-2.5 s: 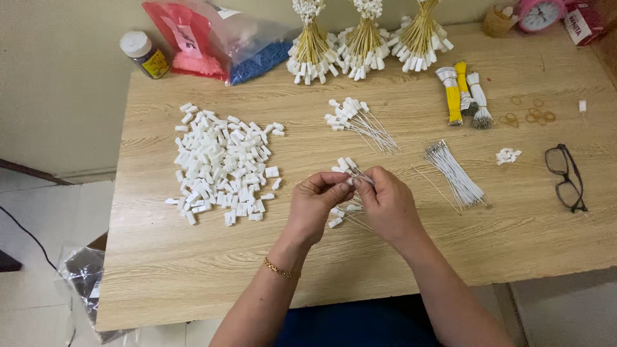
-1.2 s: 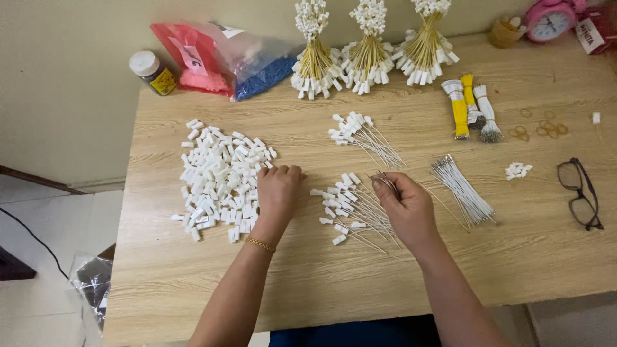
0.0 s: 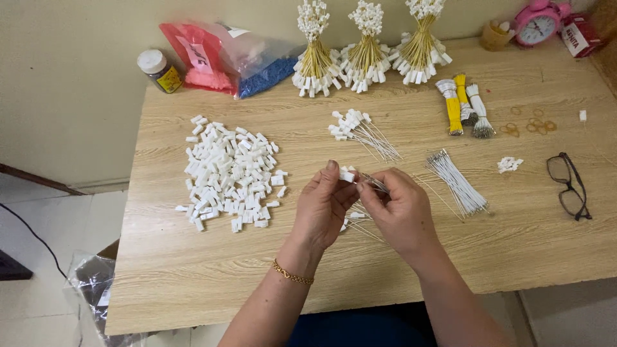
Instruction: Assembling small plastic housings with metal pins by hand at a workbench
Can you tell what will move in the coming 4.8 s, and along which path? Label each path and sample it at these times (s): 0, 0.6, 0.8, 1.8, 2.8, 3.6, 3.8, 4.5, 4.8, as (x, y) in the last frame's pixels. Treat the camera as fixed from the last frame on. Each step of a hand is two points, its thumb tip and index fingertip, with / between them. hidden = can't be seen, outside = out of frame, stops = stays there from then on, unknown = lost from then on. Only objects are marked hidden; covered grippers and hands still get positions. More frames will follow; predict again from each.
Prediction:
left hand: (332, 164)/(341, 173) (328, 161)/(344, 172) (331, 163)/(342, 175) (329, 166)/(335, 179) (287, 171)/(283, 171) (350, 177)/(353, 178) (346, 177)/(348, 171) (346, 184)/(347, 175) (346, 184)/(345, 171)
right hand: (361, 183)/(364, 188) (360, 182)/(365, 185) (359, 181)/(363, 183) (354, 181)/(357, 186) (370, 172)/(369, 175) (362, 180)/(361, 183) (359, 183)/(360, 183) (362, 182)/(360, 189) (365, 185)/(364, 193)

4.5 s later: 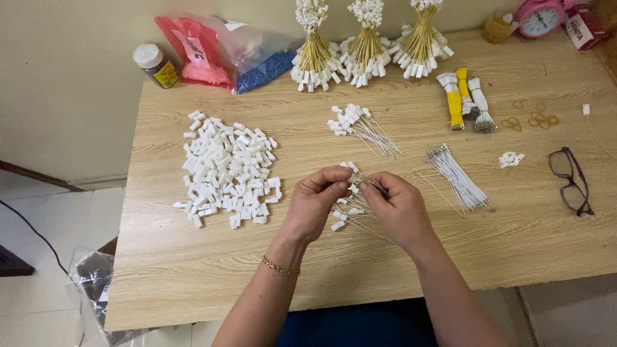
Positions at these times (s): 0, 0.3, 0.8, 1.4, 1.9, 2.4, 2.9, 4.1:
left hand: (346, 184)/(348, 175) (346, 184)/(346, 171) (349, 188)/(349, 175) (349, 187)/(350, 177) (346, 185)/(347, 171) (346, 185)/(344, 169) (347, 183)/(343, 170) (278, 192)/(278, 190)

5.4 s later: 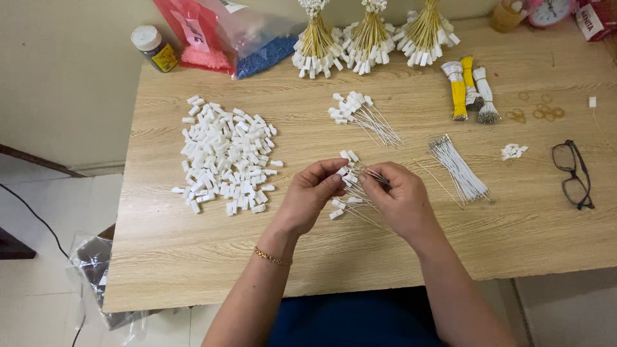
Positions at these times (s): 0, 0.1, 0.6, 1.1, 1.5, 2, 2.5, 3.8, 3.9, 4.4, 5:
small bunch of metal-tipped white wires: (374, 175) (373, 175) (376, 175) (371, 182) (364, 172) (364, 168) (377, 162) (369, 177) stops
left hand: (341, 177)/(343, 163) (342, 177)/(344, 161) (338, 178)/(339, 169) (340, 180)/(345, 173) (342, 177)/(345, 171) (283, 162)/(283, 160) (317, 158)/(317, 154) (336, 162)/(335, 156) (335, 161)/(335, 153) (341, 166)/(341, 154) (342, 165)/(342, 153)
right hand: (361, 175)/(362, 177) (362, 176)/(362, 179) (361, 177)/(368, 182) (355, 185)/(359, 187) (359, 176)/(360, 182) (363, 173)/(363, 178) (372, 163)/(371, 161) (355, 177)/(356, 177) (355, 178)/(355, 178) (362, 178)/(358, 176) (363, 173)/(362, 172)

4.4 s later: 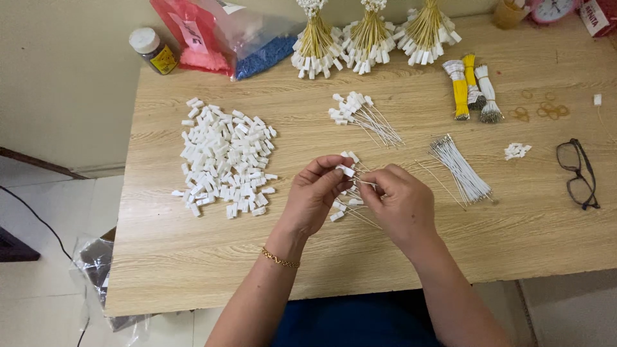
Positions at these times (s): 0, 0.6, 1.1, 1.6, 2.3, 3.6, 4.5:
left hand: (342, 172)/(342, 159) (343, 171)/(343, 159) (350, 169)/(349, 158) (270, 180)/(270, 174) (345, 177)/(348, 169) (332, 175)/(338, 170) (336, 177)/(342, 173)

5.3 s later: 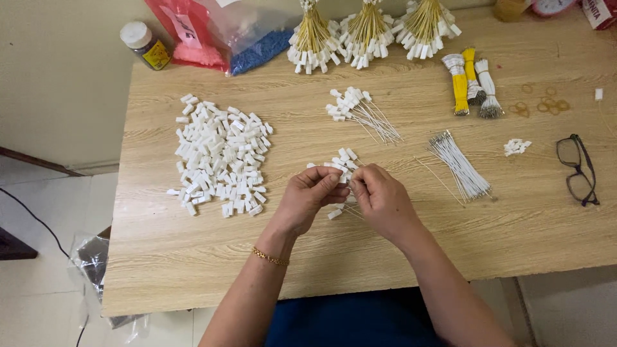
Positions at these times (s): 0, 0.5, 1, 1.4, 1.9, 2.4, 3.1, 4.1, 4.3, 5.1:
batch of wires with white housings: (349, 193) (349, 193) (349, 193) (346, 185) (341, 115) (347, 108) stops
handful of white plastic housings: hidden hidden hidden (245, 194) (245, 198) (243, 195) (283, 191) (270, 196) (268, 196) (281, 198)
single metal-tipped white wire: (441, 182) hidden hidden hidden hidden hidden hidden hidden hidden (362, 194)
left hand: (335, 175)/(340, 173) (345, 184)/(346, 178) (274, 199)/(267, 184) (268, 205)/(265, 193) (269, 205)/(270, 194) (270, 199)/(263, 183) (319, 204)/(308, 181) (316, 187)/(313, 184) (314, 187)/(310, 180) (337, 194)/(338, 182)
right hand: (352, 182)/(354, 187) (400, 165)/(404, 161) (416, 158)/(421, 162) (345, 215)/(359, 165) (352, 133)/(354, 118) (350, 148)/(350, 149) (398, 191)/(398, 184) (371, 188)/(369, 187) (368, 186)/(366, 185) (357, 193)/(356, 190)

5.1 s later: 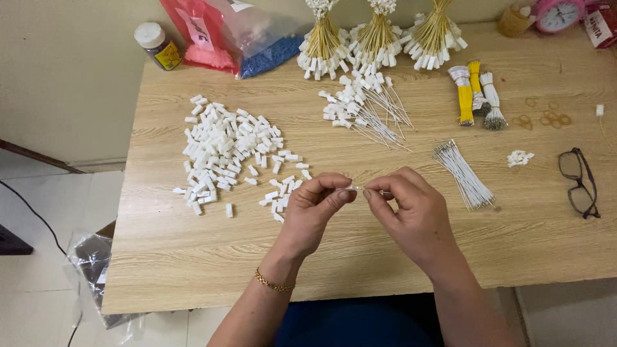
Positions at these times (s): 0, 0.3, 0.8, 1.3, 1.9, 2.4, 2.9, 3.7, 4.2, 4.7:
single metal-tipped white wire: (376, 192) (372, 195) (371, 193) (362, 189) hidden hidden hidden hidden hidden hidden
bunch of metal-tipped white wires: hidden hidden hidden hidden hidden (458, 157) (472, 169) (493, 141) (480, 152) (492, 129)
left hand: (347, 194)/(347, 182) (341, 191)/(346, 180) (342, 190)/(346, 180) (346, 188)/(348, 180) (405, 159)/(407, 156) (580, 73)/(579, 74) (529, 114)/(530, 117) (415, 286)/(421, 283) unknown
right hand: (368, 192)/(367, 189) (366, 196)/(364, 197) (361, 190)/(360, 191) (359, 187)/(360, 193) (363, 136)/(365, 137) (443, 161)/(459, 150) (471, 170)/(494, 166) (495, 153)/(498, 156) (482, 168)/(483, 165) (490, 150)/(477, 152)

